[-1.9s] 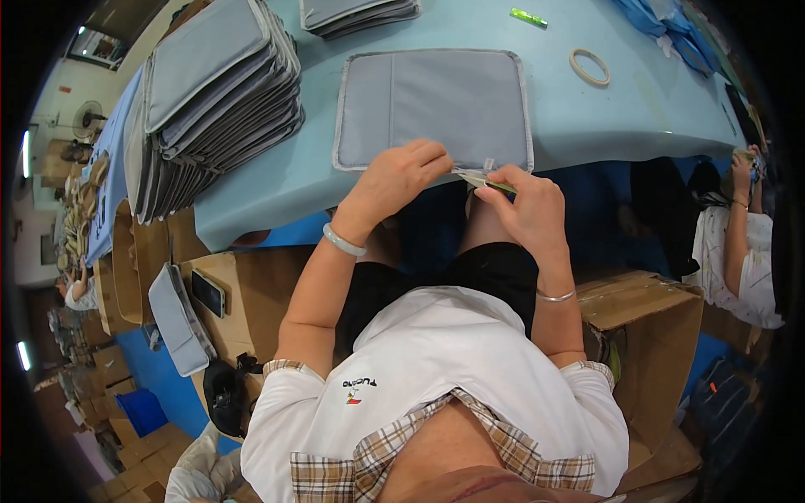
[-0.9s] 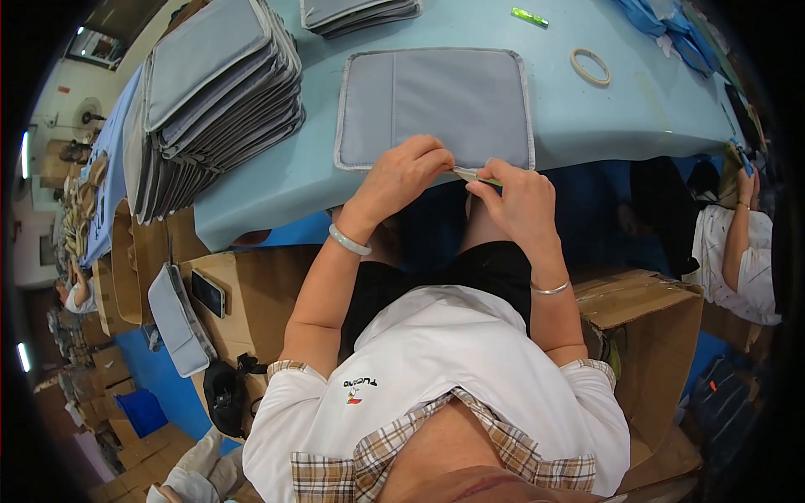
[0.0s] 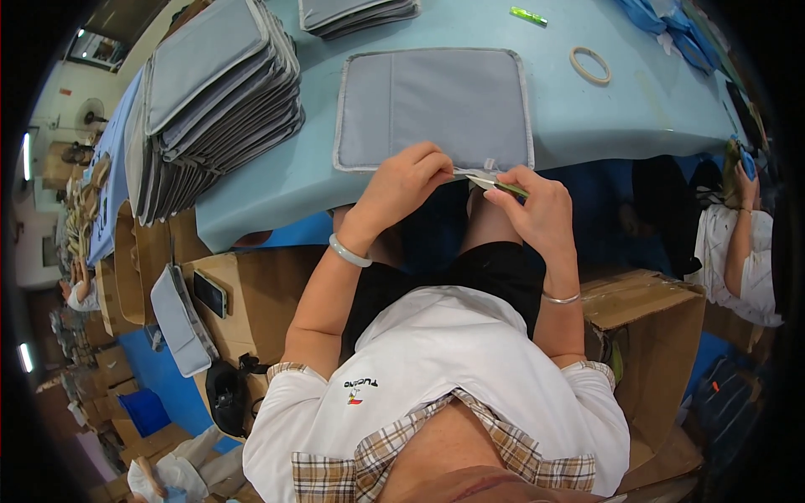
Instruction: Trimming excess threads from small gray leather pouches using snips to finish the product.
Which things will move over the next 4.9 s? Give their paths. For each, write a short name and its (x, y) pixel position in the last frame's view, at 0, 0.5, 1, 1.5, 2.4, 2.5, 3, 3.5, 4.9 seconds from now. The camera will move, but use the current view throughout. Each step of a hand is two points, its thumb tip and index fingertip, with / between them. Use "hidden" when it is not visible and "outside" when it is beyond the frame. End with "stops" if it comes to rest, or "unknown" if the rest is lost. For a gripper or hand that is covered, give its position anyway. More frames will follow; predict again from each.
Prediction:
thread snips: (499, 186) (482, 182) (484, 184) (491, 191) (483, 181) (483, 181) (484, 180) (493, 189) (485, 182)

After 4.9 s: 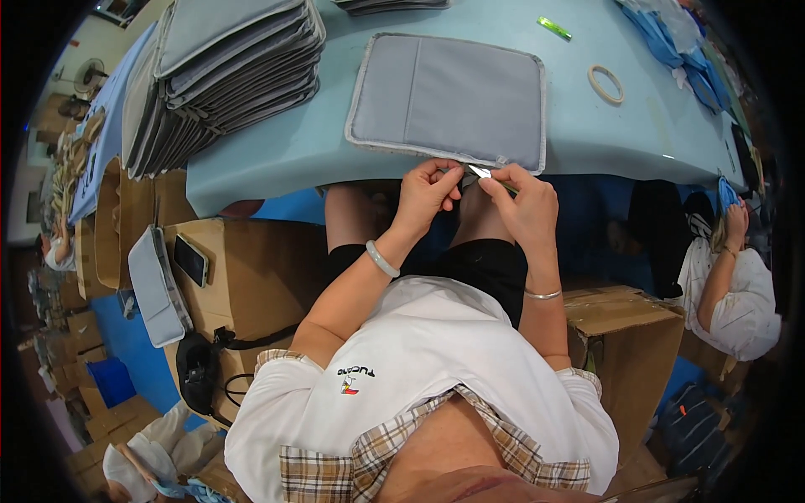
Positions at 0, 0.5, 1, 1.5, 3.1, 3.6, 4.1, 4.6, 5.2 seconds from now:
thread snips: (492, 177) (522, 190) (514, 200) (494, 183) (485, 191) (498, 199) stops
left hand: (459, 168)/(461, 168) (453, 180)/(445, 173) (461, 175)/(459, 174) (461, 175)/(459, 175) unknown
right hand: (484, 178)/(496, 178) (511, 194)/(521, 186) (502, 204)/(516, 195) (481, 183)/(496, 181) (471, 188)/(487, 182) (487, 198)/(499, 194) (485, 197)/(499, 194) stops

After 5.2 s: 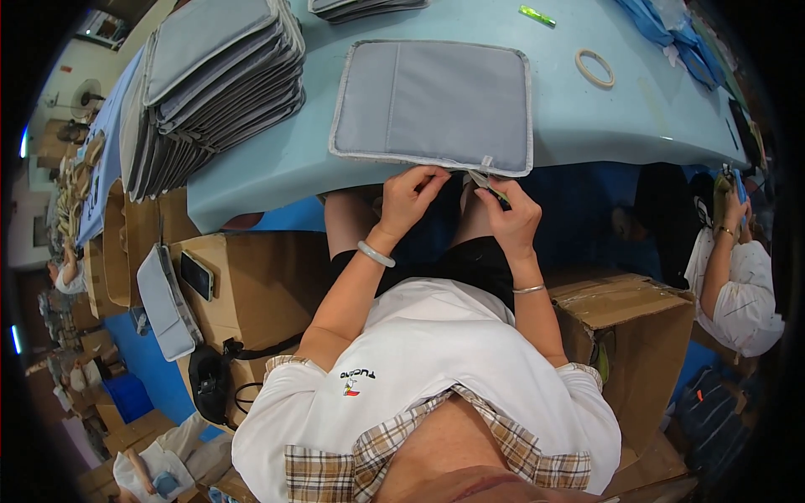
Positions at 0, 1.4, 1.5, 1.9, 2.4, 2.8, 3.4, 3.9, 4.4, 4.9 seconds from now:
gray padded pouch: (434, 104) (434, 104) (434, 103) (435, 103) (433, 102) (423, 97) (419, 92) stops
thread snips: (491, 190) (469, 186) (469, 186) (498, 197) (509, 184) (567, 184) (534, 237) (530, 198) (508, 182) (510, 181)
left hand: (442, 176)/(441, 173) (435, 176)/(432, 172) (434, 176)/(432, 172) (449, 197)/(442, 188) (462, 174)/(458, 158) (440, 156)/(439, 145) (466, 184)/(465, 177) (478, 170)/(481, 176) (476, 173)/(481, 182) (478, 175)/(481, 183)
right hand: (478, 188)/(491, 184) (456, 188)/(471, 180) (456, 188)/(471, 180) (483, 201)/(499, 190) (494, 174)/(506, 164) (542, 173)/(542, 177) (513, 241)/(516, 242) (525, 210)/(528, 201) (498, 185)/(505, 179) (501, 180)/(505, 177)

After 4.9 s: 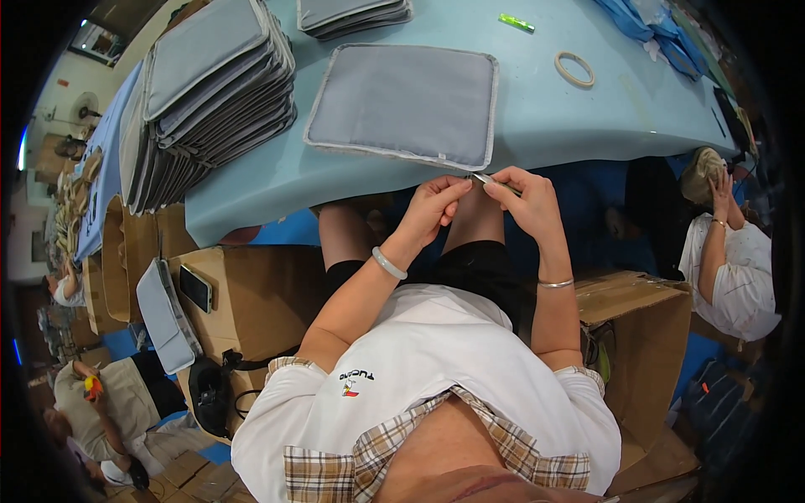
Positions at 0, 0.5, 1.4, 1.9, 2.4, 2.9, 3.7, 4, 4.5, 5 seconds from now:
thread snips: (497, 185) (509, 186) (503, 180) (495, 173) (503, 164) (498, 167) (487, 195) (464, 187) (463, 188) (452, 210)
left hand: (465, 181)/(469, 189) (466, 182)/(472, 189) (459, 183)/(467, 189) (437, 195)/(435, 195) (421, 170)/(416, 163) (433, 165)/(434, 166) (437, 172)/(435, 172) (437, 173)/(435, 173) (422, 165)/(432, 171) (418, 161)/(431, 170)
right hand: (488, 185)/(492, 182) (501, 188)/(507, 183) (491, 183)/(503, 180) (479, 173)/(491, 158) (481, 161)/(496, 161) (479, 169)/(497, 170) (471, 205)/(485, 193) (453, 195)/(468, 183) (453, 195)/(468, 182) (447, 217)/(458, 199)

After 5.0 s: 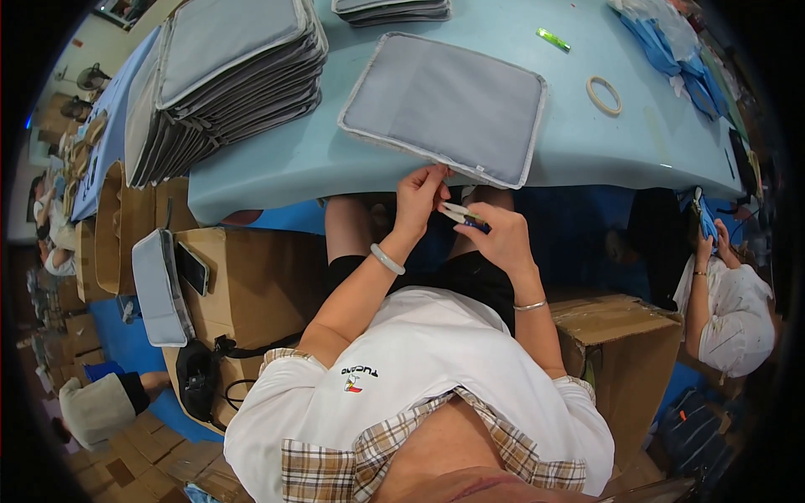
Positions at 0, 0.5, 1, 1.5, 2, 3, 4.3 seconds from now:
thread snips: (467, 218) (489, 201) (479, 195) (476, 200) (486, 205) (485, 183) (514, 169)
left hand: (439, 164)/(450, 174) (451, 175)/(450, 179) (450, 171)/(449, 173) (447, 178)/(447, 181) (442, 170)/(438, 167) (456, 172)/(454, 172) (424, 162)/(421, 161)
right hand: (462, 224)/(474, 207) (474, 206)/(490, 195) (468, 197)/(482, 187) (468, 200)/(482, 191) (470, 211)/(485, 199) (473, 182)/(485, 182) (500, 170)/(512, 157)

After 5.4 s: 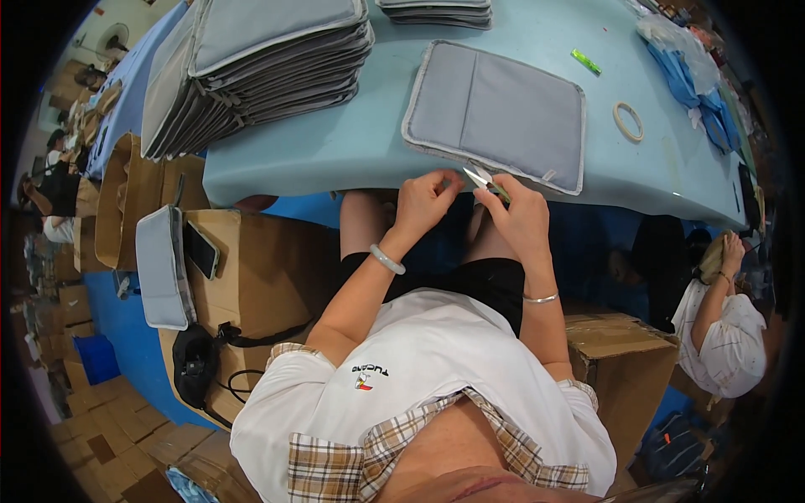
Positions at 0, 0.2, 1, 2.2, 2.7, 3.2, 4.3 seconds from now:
gray padded pouch: (497, 114) (497, 114) (504, 114) (485, 115) (478, 103) (462, 16) (478, 113)
thread snips: (488, 184) (508, 201) (573, 191) (561, 201) (563, 203) (585, 206) (595, 215)
left hand: (457, 181)/(453, 182) (455, 196)/(453, 193) (478, 166)/(486, 163) (484, 188)/(487, 175) (449, 153)/(473, 125) (420, 88)/(419, 69) (416, 89)/(413, 88)
right hand: (479, 188)/(492, 185) (495, 207)/(508, 199) (556, 185)/(564, 191) (535, 193)/(549, 202) (533, 194)/(550, 202) (558, 195)/(570, 205) (576, 203)/(581, 208)

